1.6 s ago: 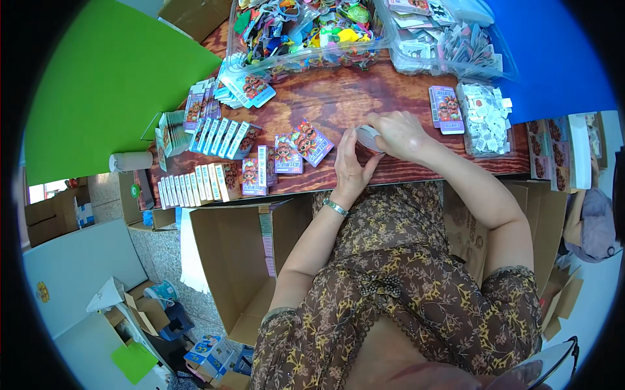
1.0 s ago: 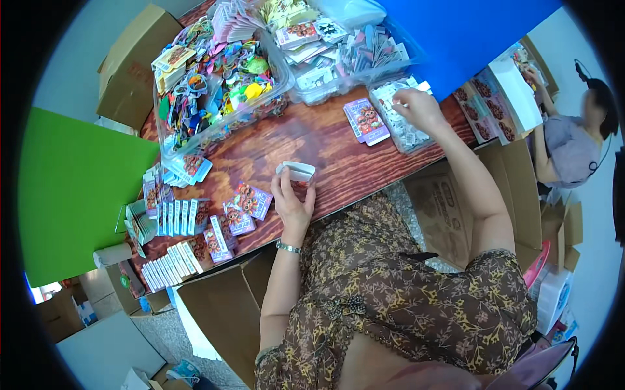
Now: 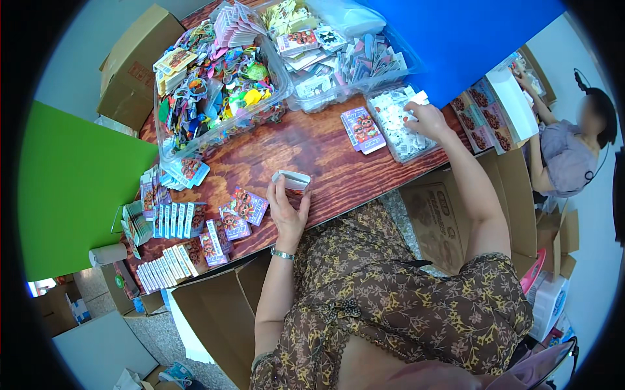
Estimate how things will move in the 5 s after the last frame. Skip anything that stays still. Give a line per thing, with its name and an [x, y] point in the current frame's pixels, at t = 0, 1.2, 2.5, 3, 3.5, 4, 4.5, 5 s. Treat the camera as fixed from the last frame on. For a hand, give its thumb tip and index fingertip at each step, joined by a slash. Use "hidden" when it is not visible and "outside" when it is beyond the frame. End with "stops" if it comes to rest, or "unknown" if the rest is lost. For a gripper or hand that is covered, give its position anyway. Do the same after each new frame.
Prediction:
green and blue keychain toy: hidden hidden [251, 100] [254, 113] [284, 173] [293, 176] hidden hidden
left hand: [304, 194]/[280, 176] [307, 188]/[274, 174] [310, 189]/[275, 176] [306, 181]/[271, 166] [308, 182]/[272, 169] [307, 184]/[272, 171] [309, 186]/[265, 178] [292, 196]/[281, 188]
right hand: [406, 122]/[408, 111] [287, 184]/[274, 171] [255, 104]/[247, 96] [262, 121]/[250, 111] [306, 176]/[290, 176] [304, 185]/[288, 174] [307, 180]/[300, 165] [308, 175]/[302, 166]

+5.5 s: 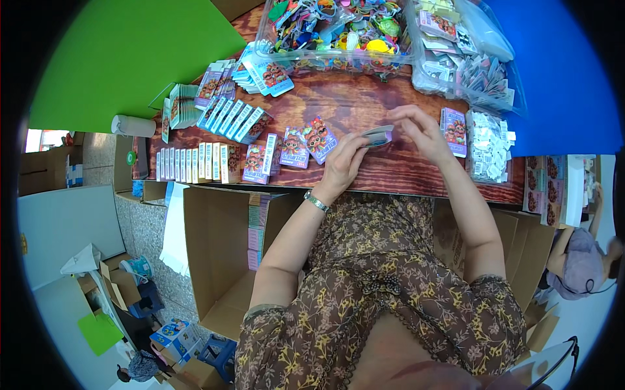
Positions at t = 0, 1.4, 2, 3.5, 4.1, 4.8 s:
purple cartoon-printed box: [375, 138] [368, 140] [321, 128] stops
purple cartoon-printed box: [454, 131] [454, 131] [441, 121] [397, 142] [405, 151] [427, 157]
pale card packet with trinket: hidden hidden hidden [412, 125] [404, 142] hidden
left hand: [365, 150]/[365, 140] [360, 138]/[359, 130] [366, 137]/[359, 110] [391, 156]/[381, 124] [391, 159]/[384, 130] [392, 168]/[394, 139]
right hand: [399, 125]/[391, 123] [377, 143]/[369, 123] [449, 136]/[440, 114] [431, 126]/[422, 113] [408, 137]/[403, 126] [428, 140]/[425, 123]

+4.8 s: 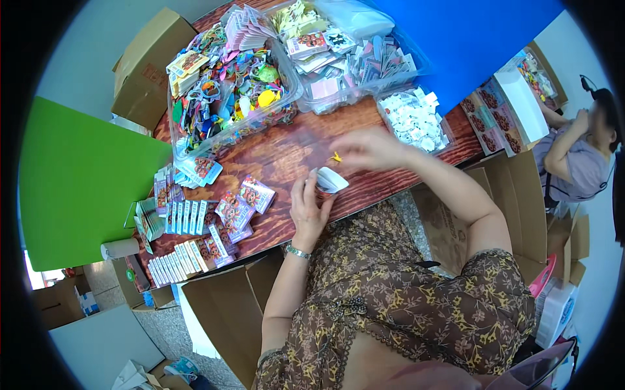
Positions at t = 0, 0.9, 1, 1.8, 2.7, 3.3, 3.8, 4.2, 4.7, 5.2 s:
purple cartoon-printed box: [329, 182] [328, 182] [328, 182] [325, 181] [289, 172] [298, 180] [298, 178] [291, 174] [288, 184] [290, 187]
small blue keychain toy: hidden hidden hidden hidden hidden hidden [250, 75] [256, 101] [291, 180] hidden
small white packet: hidden [411, 107] [411, 107] [422, 97] hidden hidden hidden hidden hidden hidden
left hand: [333, 195]/[315, 172] [332, 196]/[313, 172] [332, 196]/[313, 172] [333, 194]/[311, 171] [314, 181]/[277, 169] [318, 188]/[287, 176] [318, 187]/[288, 174] [311, 182]/[281, 170] [314, 183]/[280, 174] [313, 189]/[278, 181]
right hand: [346, 155]/[337, 142] [410, 107]/[411, 103] [409, 110]/[411, 105] [421, 102]/[421, 96] [272, 149]/[262, 143] [260, 106]/[256, 107] [259, 85]/[253, 79] [260, 101]/[260, 103] [302, 178]/[290, 170] [312, 191]/[304, 178]

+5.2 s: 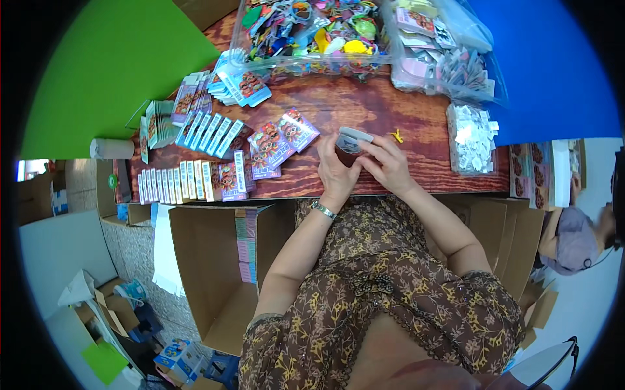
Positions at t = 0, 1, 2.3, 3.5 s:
purple cartoon-printed box: [298, 130] [298, 130] [298, 130] [317, 122]
purple cartoon-printed box: [352, 145] [350, 151] [351, 155] [344, 115]
purple cartoon-printed box: [271, 145] [271, 145] [271, 145] [291, 136]
left hand: [360, 157]/[333, 134] [346, 157]/[339, 143] [357, 160]/[348, 149] [297, 154]/[291, 139]
right hand: [363, 158]/[363, 142] [365, 152]/[356, 142] [367, 164]/[359, 150] [328, 112]/[325, 87]

